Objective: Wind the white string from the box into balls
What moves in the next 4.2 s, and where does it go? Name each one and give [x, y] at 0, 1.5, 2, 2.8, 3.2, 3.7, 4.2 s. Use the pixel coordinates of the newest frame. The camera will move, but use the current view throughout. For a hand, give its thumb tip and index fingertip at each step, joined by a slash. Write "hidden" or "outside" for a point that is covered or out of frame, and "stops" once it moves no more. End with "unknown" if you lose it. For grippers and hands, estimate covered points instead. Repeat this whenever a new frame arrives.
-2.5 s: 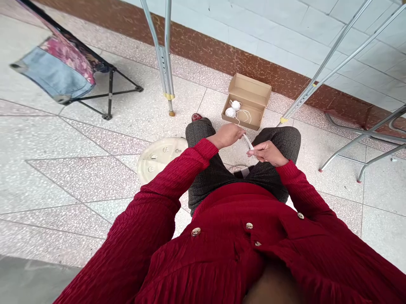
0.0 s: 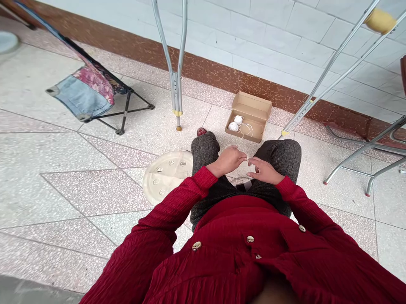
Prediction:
white string wound into a ball: [249, 160] [245, 159] [258, 143] [250, 162] [253, 150] [246, 156] [257, 135]
left hand: [246, 158]/[243, 164] [243, 155]/[242, 159] [247, 165]/[245, 170] [247, 165]/[246, 169] [246, 162]/[243, 170] [244, 147]/[244, 152] [248, 149]/[247, 155]
right hand: [247, 175]/[245, 165] [250, 182]/[241, 166] [255, 165]/[252, 144] [253, 183]/[244, 164] [253, 179]/[246, 147] [251, 177]/[243, 166] [260, 156]/[251, 136]

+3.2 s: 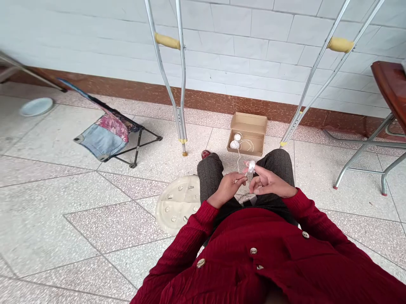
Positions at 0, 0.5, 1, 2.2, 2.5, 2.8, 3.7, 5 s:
white string wound into a ball: [251, 166] [246, 172] [254, 151] [254, 173] [248, 157] [247, 161] [246, 178] [247, 169]
left hand: [247, 178]/[246, 186] [244, 164]/[244, 169] [248, 165]/[248, 170] [246, 165]/[245, 170] [247, 169]/[247, 177] [239, 167]/[240, 172] [243, 167]/[242, 174] [241, 166]/[242, 170]
right hand: [254, 193]/[244, 165] [253, 192]/[245, 182] [260, 170]/[249, 153] [262, 195]/[248, 179] [252, 183]/[241, 160] [253, 182]/[243, 164] [252, 200]/[247, 188] [253, 188]/[244, 173]

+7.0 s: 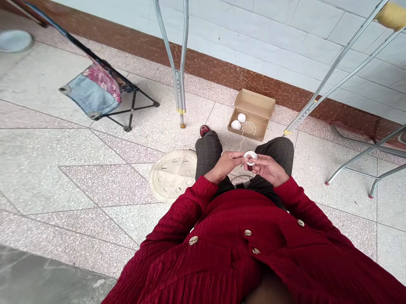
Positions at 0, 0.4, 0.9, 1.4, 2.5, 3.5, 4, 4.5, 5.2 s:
left hand: [251, 158]/[250, 164] [253, 158]/[251, 163] [256, 159]/[255, 163] [254, 156]/[253, 163] [243, 149]/[245, 153] [248, 158]/[244, 166] [245, 154]/[244, 159] [249, 155]/[247, 163] [251, 159]/[248, 167]
right hand: [250, 161]/[248, 158] [251, 162]/[248, 159] [257, 161]/[256, 157] [255, 156]/[254, 153] [250, 153]/[248, 151] [251, 149]/[250, 147] [251, 152]/[248, 150] [254, 159]/[255, 155] [258, 158]/[259, 155]

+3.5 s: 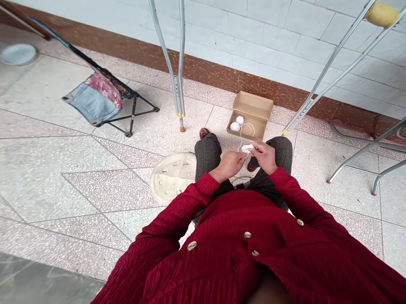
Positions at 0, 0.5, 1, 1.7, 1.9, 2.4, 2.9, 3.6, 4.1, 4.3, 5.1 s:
white string wound into a ball: [247, 149] [250, 151] [250, 152] [254, 154] [256, 146] [257, 143] [250, 163] [252, 159] [246, 169] [249, 155] [246, 152]
left hand: [246, 157]/[243, 165] [243, 153]/[242, 158] [247, 154]/[246, 162] [249, 158]/[246, 165] [251, 163]/[249, 170] [251, 161]/[249, 169] [248, 156]/[246, 165] [247, 156]/[243, 166] [243, 156]/[241, 164] [246, 155]/[243, 164] [243, 152]/[247, 157]
right hand: [249, 148]/[248, 146] [249, 151]/[246, 149] [251, 156]/[252, 153] [255, 156]/[257, 153] [256, 149]/[259, 148] [259, 146]/[262, 143] [252, 164]/[253, 160] [255, 160]/[256, 156] [248, 172]/[250, 168] [251, 157]/[254, 153] [248, 157]/[250, 151]

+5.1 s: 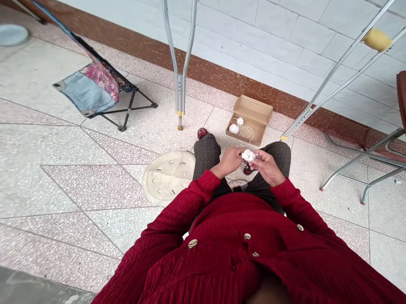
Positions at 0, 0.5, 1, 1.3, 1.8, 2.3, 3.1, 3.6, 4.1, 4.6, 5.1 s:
white string wound into a ball: [248, 155] [254, 146] [251, 157] [254, 153] [261, 146] [260, 147] [255, 150] [261, 149] [245, 161] [244, 158] [247, 162]
left hand: [245, 155]/[248, 160] [247, 166]/[243, 171] [246, 158]/[243, 166] [247, 166]/[245, 172] [253, 174]/[247, 181] [251, 166]/[247, 174] [250, 167]/[247, 173] [251, 164]/[248, 171] [244, 152]/[244, 157] [242, 157]/[242, 164] [245, 159]/[243, 164]
right hand: [250, 160]/[252, 154] [255, 148]/[257, 145] [250, 162]/[253, 157] [252, 156]/[255, 154] [262, 150]/[266, 148] [260, 153]/[263, 149] [254, 153]/[258, 149] [260, 154]/[262, 149] [246, 167]/[249, 161] [245, 162]/[246, 155] [245, 164]/[246, 159]

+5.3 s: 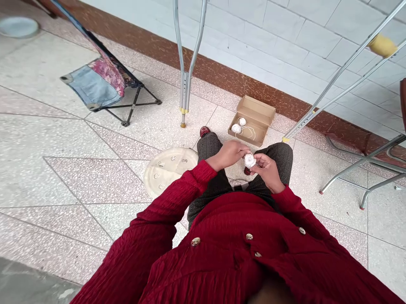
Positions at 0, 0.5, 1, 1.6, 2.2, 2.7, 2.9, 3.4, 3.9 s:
white string wound into a ball: [250, 160] [251, 158] [262, 145] [260, 150] [252, 157] [245, 166] [249, 165] [256, 149] [250, 165]
left hand: [249, 151]/[245, 158] [245, 161]/[242, 165] [253, 169]/[247, 177] [252, 164]/[247, 172] [248, 153]/[245, 161] [244, 156]/[242, 161] [246, 156]/[243, 163] [247, 172]/[242, 178] [245, 154]/[244, 160]
right hand: [249, 168]/[252, 160] [250, 162]/[254, 158] [261, 151]/[266, 146] [259, 155]/[264, 149] [252, 164]/[255, 157] [245, 170]/[248, 165] [248, 170]/[252, 164] [255, 153]/[259, 148] [248, 171]/[251, 164]

